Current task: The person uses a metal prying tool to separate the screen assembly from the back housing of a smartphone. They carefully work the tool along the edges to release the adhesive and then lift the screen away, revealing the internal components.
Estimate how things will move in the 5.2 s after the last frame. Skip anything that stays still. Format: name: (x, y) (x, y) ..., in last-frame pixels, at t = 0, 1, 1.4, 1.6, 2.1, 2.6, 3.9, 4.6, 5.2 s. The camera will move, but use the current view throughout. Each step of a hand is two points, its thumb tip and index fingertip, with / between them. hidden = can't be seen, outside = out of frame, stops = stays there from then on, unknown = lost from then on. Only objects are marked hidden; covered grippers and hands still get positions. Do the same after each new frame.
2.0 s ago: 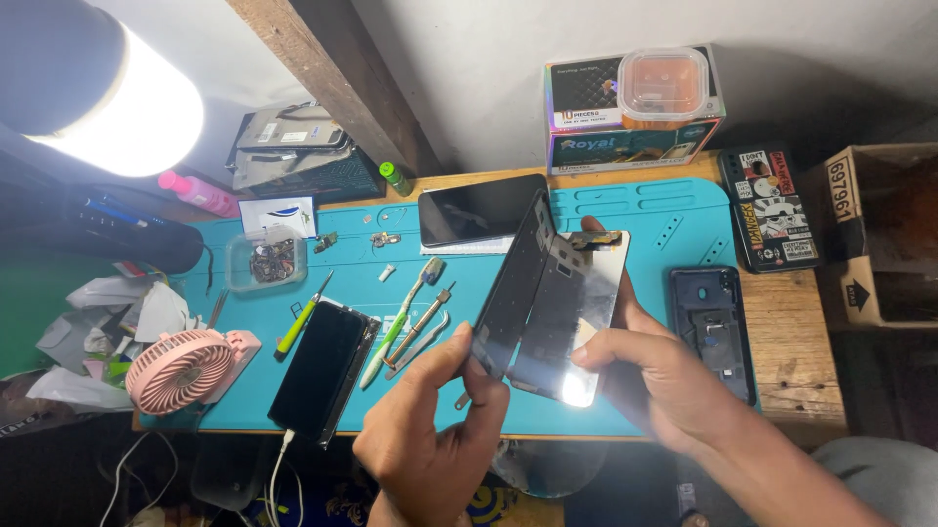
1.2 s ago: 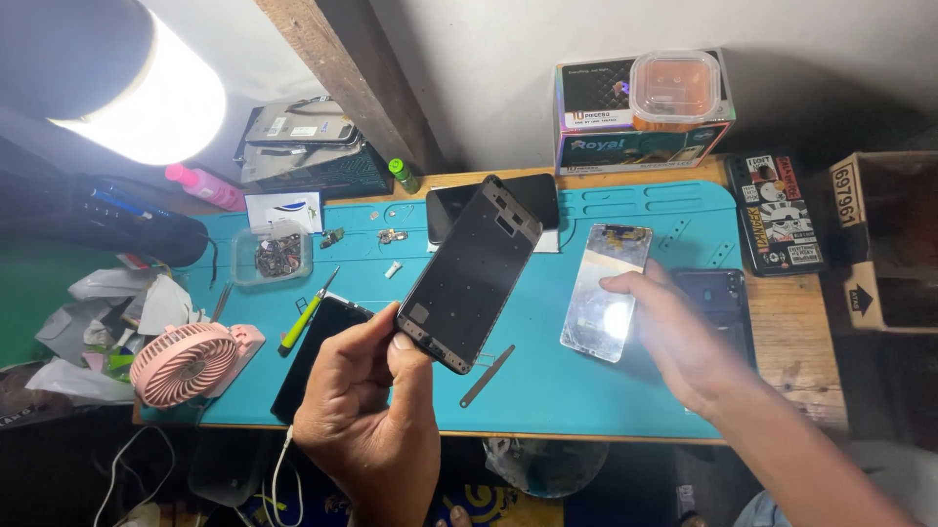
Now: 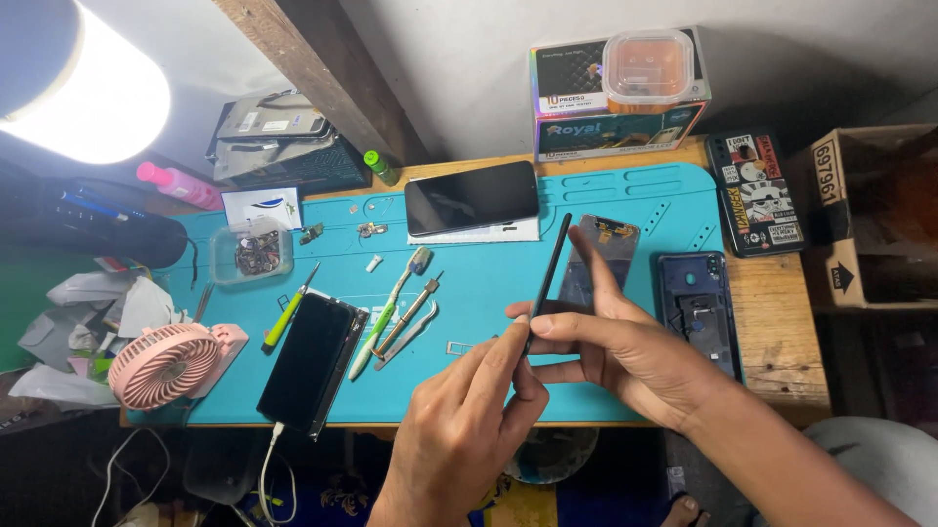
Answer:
black phone frame with back housing: (548, 281) (585, 289) (599, 294) (596, 293) (540, 278) (539, 290) (560, 294) (545, 305) (558, 282)
left hand: (528, 363)/(524, 323) (552, 379)/(554, 358) (563, 388)/(566, 365) (560, 387)/(563, 362) (517, 374)/(523, 346) (524, 387)/(529, 347) (547, 392)/(549, 340) (533, 386)/(540, 318) (551, 375)/(542, 328)
right hand: (541, 322)/(569, 221) (579, 266)/(568, 253) (584, 262)/(582, 242) (578, 261)/(584, 263) (533, 335)/(561, 207) (543, 356)/(548, 209) (530, 287)/(550, 251) (515, 300)/(527, 274) (554, 243)/(549, 282)

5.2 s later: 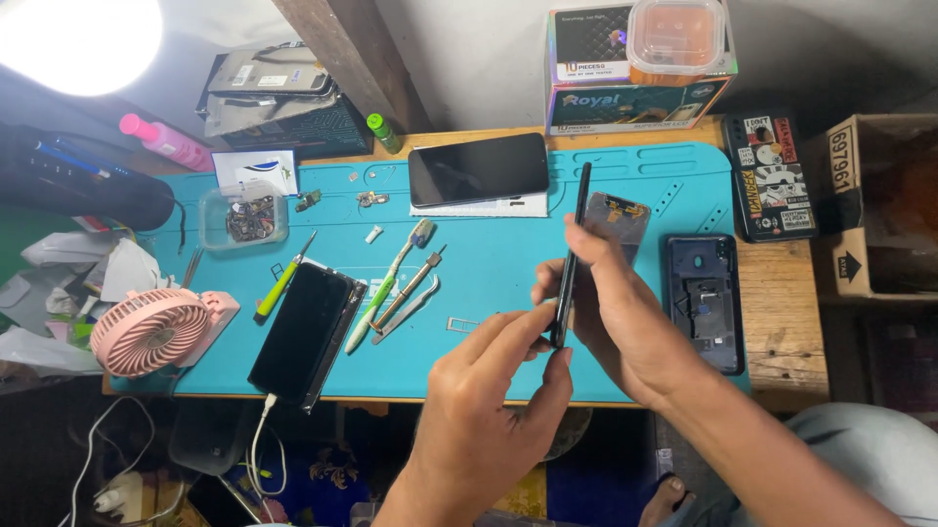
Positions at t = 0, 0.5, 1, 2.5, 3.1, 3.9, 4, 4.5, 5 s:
black phone frame with back housing: (572, 261) (539, 260) (538, 265) (563, 252) (529, 257) (549, 325) (550, 323) (545, 316) (540, 323)
left hand: (562, 354)/(555, 307) (524, 351)/(528, 296) (521, 348)/(523, 303) (530, 330)/(536, 283) (482, 323)/(476, 269) (492, 353)/(520, 324) (498, 352)/(522, 316) (498, 348)/(517, 306) (498, 319)/(483, 256)
right hand: (568, 220)/(559, 260) (534, 296)/(547, 191) (531, 318)/(533, 202) (561, 294)/(570, 200) (532, 289)/(602, 182) (527, 377)/(509, 276) (528, 374)/(512, 275) (515, 373)/(505, 273) (511, 346)/(511, 239)

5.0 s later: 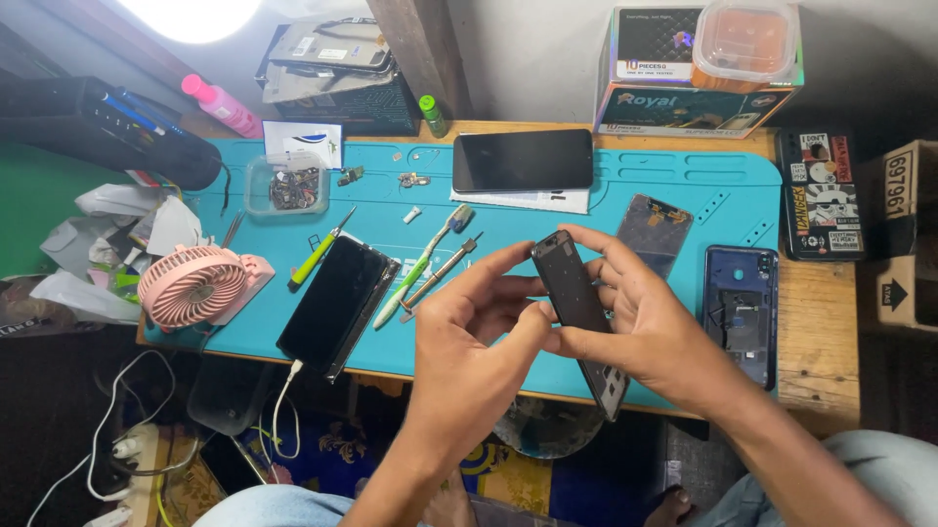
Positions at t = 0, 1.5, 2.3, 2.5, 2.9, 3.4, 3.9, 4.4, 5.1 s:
black phone frame with back housing: (580, 313) (600, 305) (601, 305) (602, 301) (596, 306) (603, 285) (595, 288) (601, 281) (616, 242)
left hand: (544, 304)/(531, 242) (553, 342)/(551, 318) (546, 343)/(551, 310) (546, 335)/(553, 304) (578, 334)/(586, 302) (574, 351)/(598, 293) (564, 356)/(584, 321) (573, 327)/(571, 277) (582, 343)/(585, 295)
right hand: (549, 334)/(556, 230) (551, 332)/(603, 247) (543, 343)/(595, 253) (544, 342)/(595, 248) (587, 270)/(596, 221) (572, 278)/(608, 217) (559, 294)/(588, 219) (565, 323)/(590, 197) (608, 292)/(619, 175)

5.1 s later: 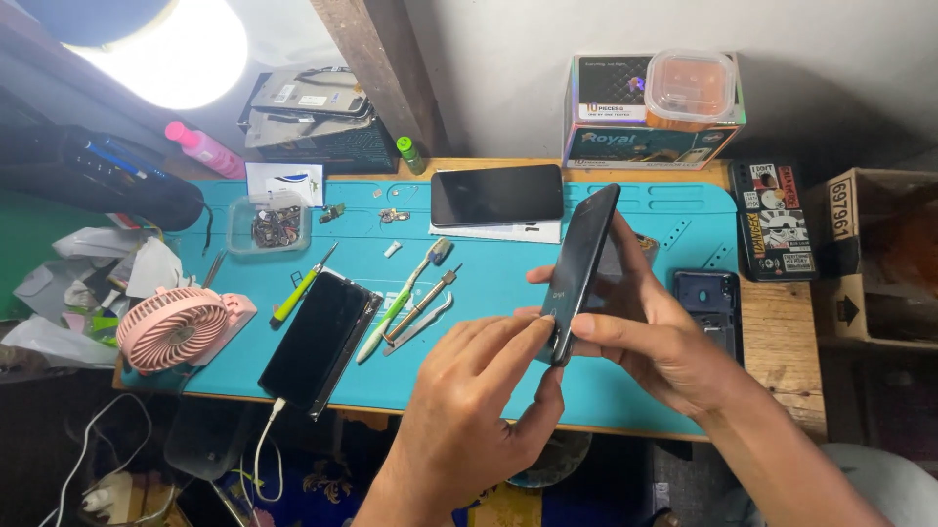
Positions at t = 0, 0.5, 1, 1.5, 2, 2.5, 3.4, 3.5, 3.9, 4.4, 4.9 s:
black phone frame with back housing: (580, 272) (568, 280) (579, 274) (578, 279) (535, 303) (528, 309) (529, 312) (530, 312) (527, 313) (524, 317) (574, 285)
left hand: (553, 370)/(553, 324) (530, 375)/(547, 349) (534, 356)/(543, 319) (537, 371)/(546, 325) (527, 347)/(519, 281) (529, 357)/(514, 281) (534, 359)/(517, 286) (535, 360)/(515, 287) (530, 354)/(523, 278) (535, 358)/(516, 286) (546, 362)/(545, 299)
right hand: (575, 320)/(582, 209) (559, 350)/(579, 204) (582, 314)/(577, 239) (570, 326)/(580, 226) (506, 392)/(538, 234) (503, 391)/(528, 238) (511, 398)/(523, 240) (514, 396)/(522, 243) (513, 387)/(516, 248) (509, 383)/(511, 248) (586, 311)/(576, 253)

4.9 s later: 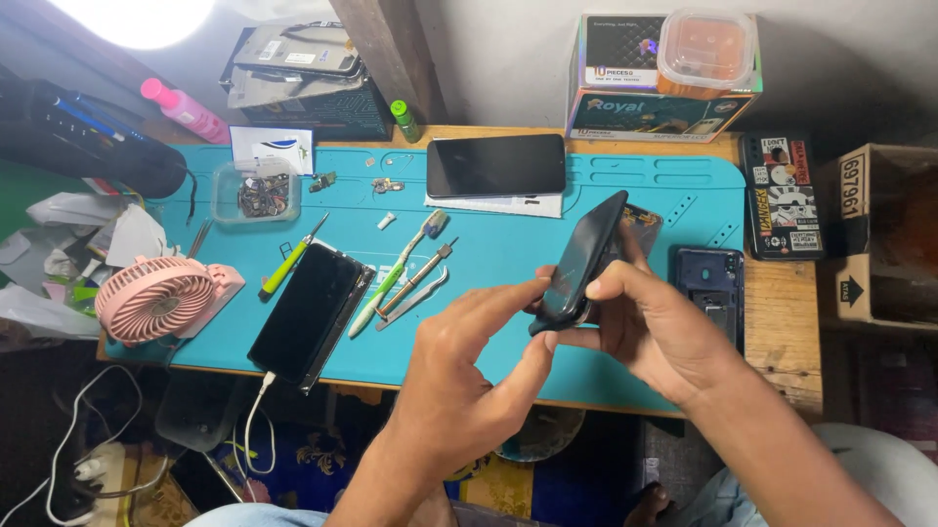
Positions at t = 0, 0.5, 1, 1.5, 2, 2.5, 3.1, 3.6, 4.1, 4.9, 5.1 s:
black phone frame with back housing: (580, 261) (590, 263) (595, 265) (593, 266) (590, 267) (535, 295) (554, 303) (541, 313) (532, 317) (528, 286) (527, 282)
left hand: (551, 340)/(552, 274) (544, 330)/(548, 295) (539, 330)/(547, 316) (546, 336)/(551, 308) (536, 333)/(546, 311) (485, 329)/(491, 322) (529, 310)/(537, 274) (516, 305)/(511, 251) (508, 300)/(504, 279) (511, 304)/(510, 289) (509, 306)/(513, 276)
right hand: (592, 289)/(582, 228) (588, 291)/(597, 212) (587, 296)/(601, 204) (594, 304)/(594, 216) (604, 282)/(583, 262) (510, 368)/(525, 243) (538, 314)/(554, 238) (518, 331)/(541, 220) (514, 341)/(514, 267) (518, 326)/(521, 278) (520, 329)/(522, 283)

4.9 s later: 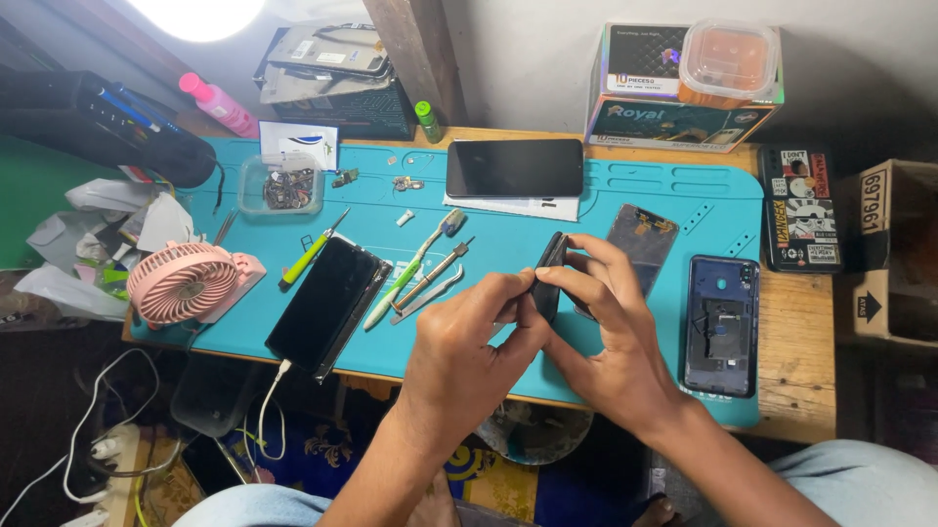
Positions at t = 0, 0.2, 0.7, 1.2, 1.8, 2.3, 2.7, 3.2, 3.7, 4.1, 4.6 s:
black phone frame with back housing: (547, 285) (546, 281) (546, 283) (556, 272) (560, 272) (560, 271) (558, 275) (582, 265) (579, 268) (596, 263) (600, 266)
left hand: (530, 301)/(529, 287) (527, 304)/(532, 275) (527, 315)/(530, 285) (536, 311)/(538, 282) (539, 313)/(542, 290) (536, 311)/(541, 291) (531, 305)/(536, 301) (558, 321)/(558, 298) (544, 317)/(543, 330) (564, 321)/(560, 298) (550, 323)/(550, 323)
right hand: (535, 324)/(540, 277) (536, 327)/(541, 281) (534, 334)/(542, 293) (542, 321)/(558, 278) (544, 325)/(557, 282) (544, 325)/(559, 284) (547, 326)/(562, 285) (574, 295)/(606, 248) (571, 299)/(602, 254) (588, 289)/(628, 245) (602, 275)/(641, 231)

